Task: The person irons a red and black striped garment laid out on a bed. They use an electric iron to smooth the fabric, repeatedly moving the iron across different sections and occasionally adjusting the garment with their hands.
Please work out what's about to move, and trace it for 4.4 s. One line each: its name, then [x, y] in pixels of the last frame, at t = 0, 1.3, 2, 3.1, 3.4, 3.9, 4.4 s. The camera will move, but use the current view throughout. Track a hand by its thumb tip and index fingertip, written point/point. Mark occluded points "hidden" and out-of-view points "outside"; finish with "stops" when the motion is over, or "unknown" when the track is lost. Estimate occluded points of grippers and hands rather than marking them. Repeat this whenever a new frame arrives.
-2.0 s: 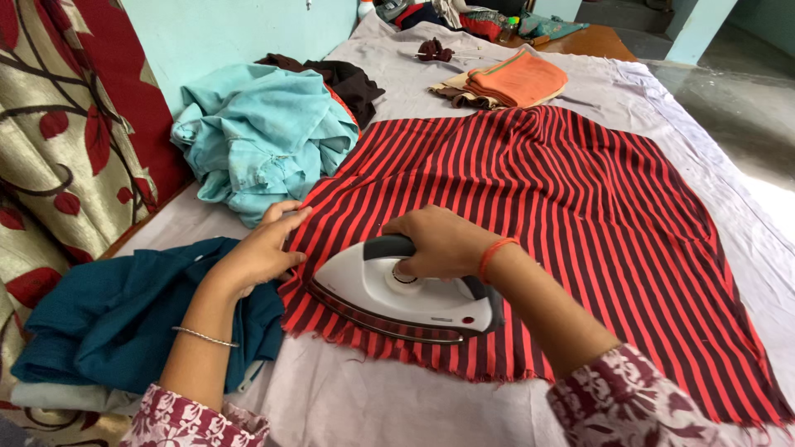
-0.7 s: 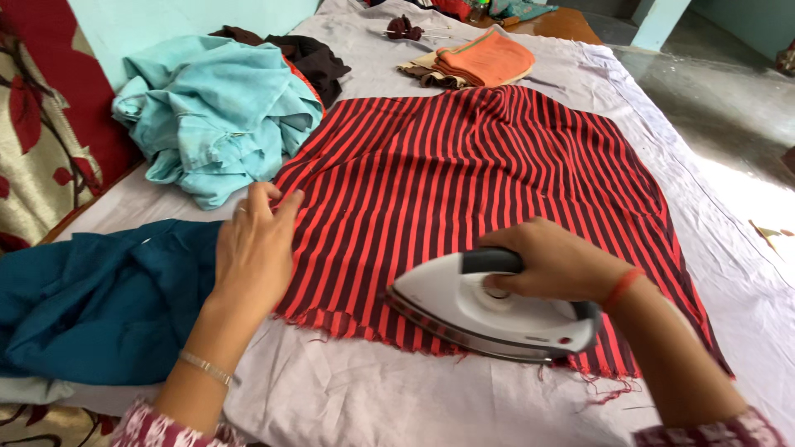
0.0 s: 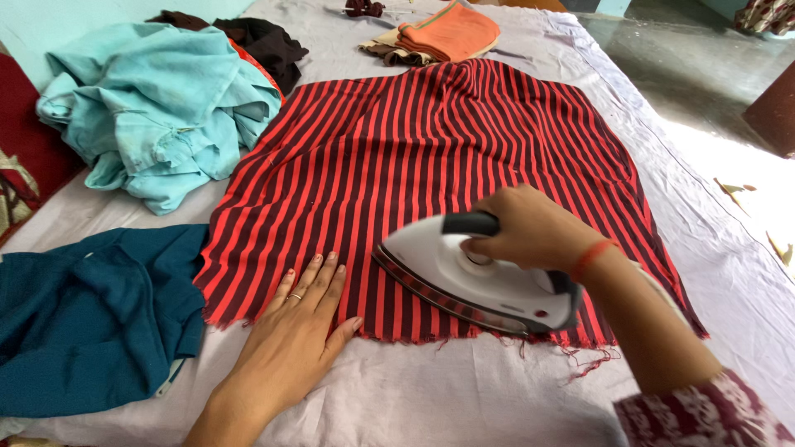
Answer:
white and grey electric iron: [475, 276] [414, 244] [406, 236] [374, 232] [356, 211] [367, 230] [357, 232]
red and black striped garment: [437, 192] [437, 192] [466, 201] [465, 187] [451, 184] stops
left hand: [356, 318]/[340, 266] [331, 240]/[319, 208] [305, 222]/[310, 199] [270, 164]/[260, 130] [307, 235]/[290, 211] [328, 288]/[279, 218] [325, 279]/[271, 226]
right hand: [472, 248]/[484, 242] [416, 210]/[421, 214] [386, 196]/[404, 196] [342, 194]/[375, 202] [325, 173]/[355, 178] [337, 192]/[372, 201] [322, 197]/[358, 201]

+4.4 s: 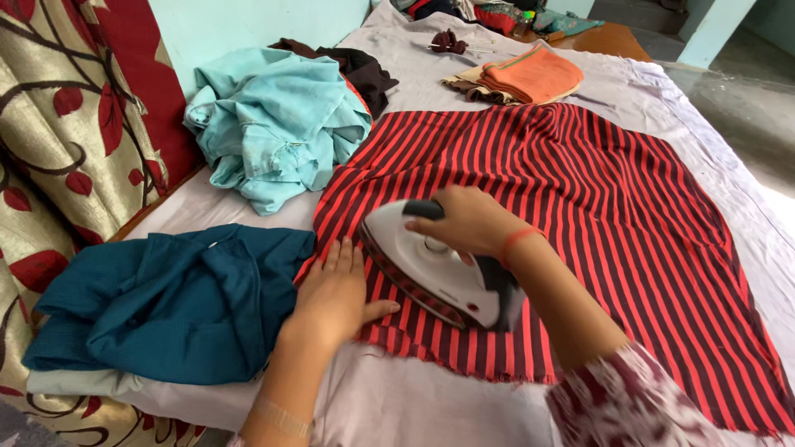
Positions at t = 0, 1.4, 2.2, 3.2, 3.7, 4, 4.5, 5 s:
white and grey electric iron: [437, 264] [424, 292] [515, 324] [529, 271] [572, 271] [590, 290] [600, 284] [649, 315]
left hand: [396, 305]/[351, 246] [321, 270]/[332, 220] [355, 295]/[383, 263] [453, 282]/[422, 227] [490, 284]/[465, 245] [500, 278]/[490, 241] [521, 290]/[494, 242] [523, 293]/[494, 246]
right hand: [411, 226]/[441, 235] [433, 269]/[429, 263] [525, 300]/[511, 286] [540, 242]/[540, 239] [597, 234]/[592, 236] [617, 258]/[607, 258] [631, 256]/[623, 255] [682, 282]/[674, 281]

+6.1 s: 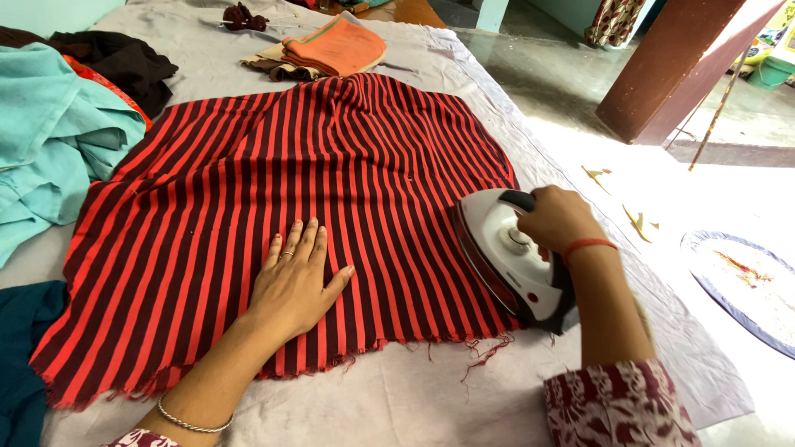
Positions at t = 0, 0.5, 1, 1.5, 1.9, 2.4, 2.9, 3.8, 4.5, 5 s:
white and grey electric iron: [513, 257] [533, 244] [563, 260] [561, 260] [544, 234] [536, 246] [525, 259] [504, 265] [484, 266] [456, 233]
right hand: [525, 221]/[526, 223] [553, 211]/[553, 215] [585, 227]/[583, 232] [575, 230]/[580, 232] [556, 208]/[560, 208] [547, 217]/[552, 218] [535, 233]/[538, 230] [523, 237]/[514, 236] [497, 240]/[490, 238] [471, 205]/[465, 207]

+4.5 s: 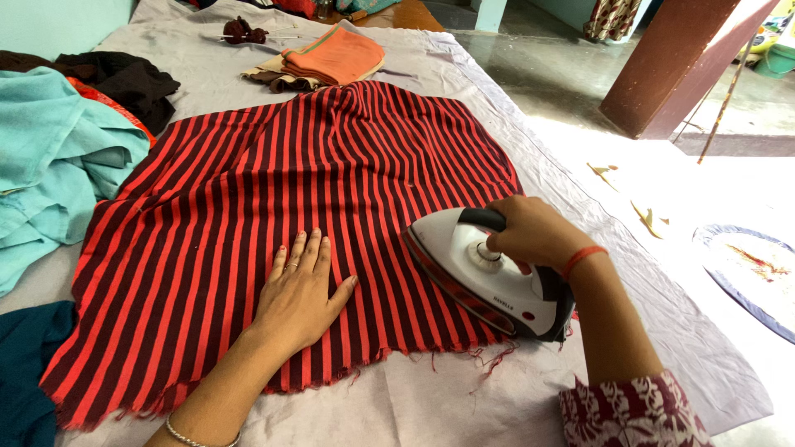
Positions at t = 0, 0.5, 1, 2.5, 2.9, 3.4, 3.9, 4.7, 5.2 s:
white and grey electric iron: [487, 272] [459, 239] [447, 256] [467, 258] [473, 248] [512, 251] [537, 261] [573, 269] [561, 258]
right hand: [499, 246]/[492, 243] [472, 210]/[467, 213] [460, 226]/[450, 222] [484, 225]/[480, 227] [487, 215]/[485, 215] [524, 215]/[524, 216] [557, 230]/[552, 229] [594, 238]/[592, 240] [580, 227]/[578, 231]

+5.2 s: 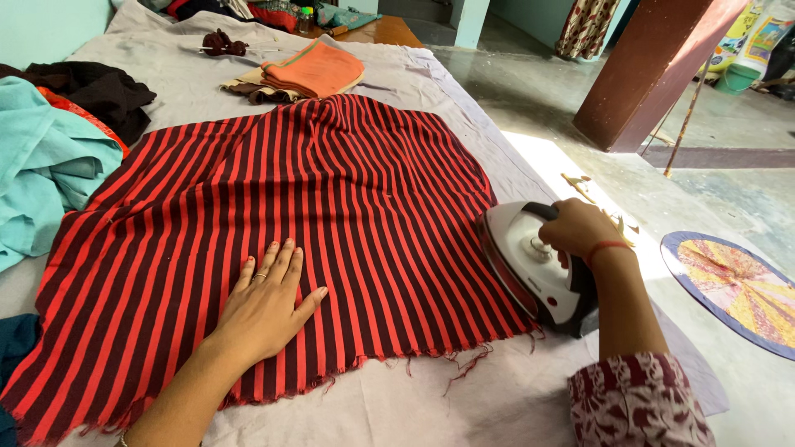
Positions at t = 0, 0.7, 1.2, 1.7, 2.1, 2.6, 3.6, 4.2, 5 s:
white and grey electric iron: [535, 264] [493, 261] [480, 278] [468, 285] [434, 280] [446, 295] [397, 287] [399, 312] [374, 325]
left hand: [322, 288]/[294, 250] [322, 287]/[293, 250] [322, 287]/[294, 249] [323, 290]/[293, 249] [331, 299]/[295, 249] [332, 301]/[295, 247] [332, 318]/[292, 249] [272, 283]/[263, 247] [256, 276]/[261, 248]
right hand: [552, 235]/[551, 238] [506, 232]/[502, 233] [490, 249]/[487, 248] [480, 260]/[473, 258] [444, 252]/[438, 251] [460, 267]/[449, 266] [405, 256]/[398, 251] [403, 286]/[398, 278] [384, 301]/[367, 294]

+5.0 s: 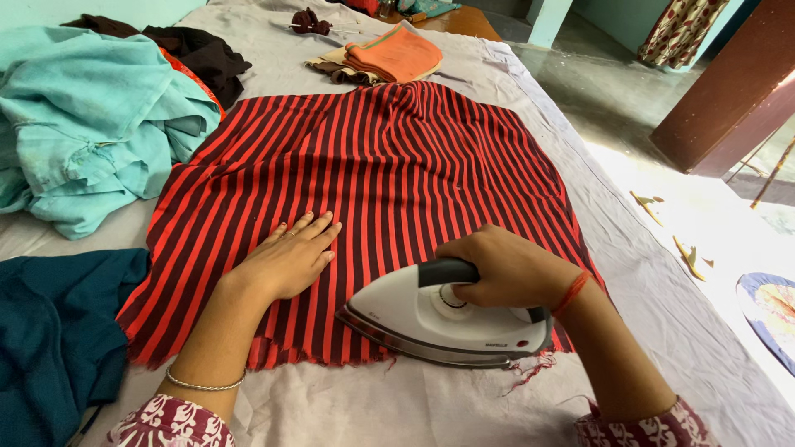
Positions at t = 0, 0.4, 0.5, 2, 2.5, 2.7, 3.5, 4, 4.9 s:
white and grey electric iron: [447, 314] [431, 309] [448, 305] [449, 248] [477, 245] [485, 254] [501, 274] [478, 271] [534, 296]
left hand: [330, 249]/[334, 223] [330, 251]/[335, 223] [330, 251]/[334, 223] [366, 258]/[350, 223] [385, 272]/[370, 231] [384, 271]/[370, 230] [381, 257]/[358, 219] [375, 262]/[355, 226] [384, 270]/[364, 233]
right hand: [460, 292]/[443, 282] [440, 283]/[434, 276] [457, 280]/[454, 274] [466, 219]/[456, 219] [494, 216]/[485, 216] [502, 225]/[492, 221] [505, 244]/[509, 240] [483, 238]/[488, 239] [554, 262]/[554, 260]

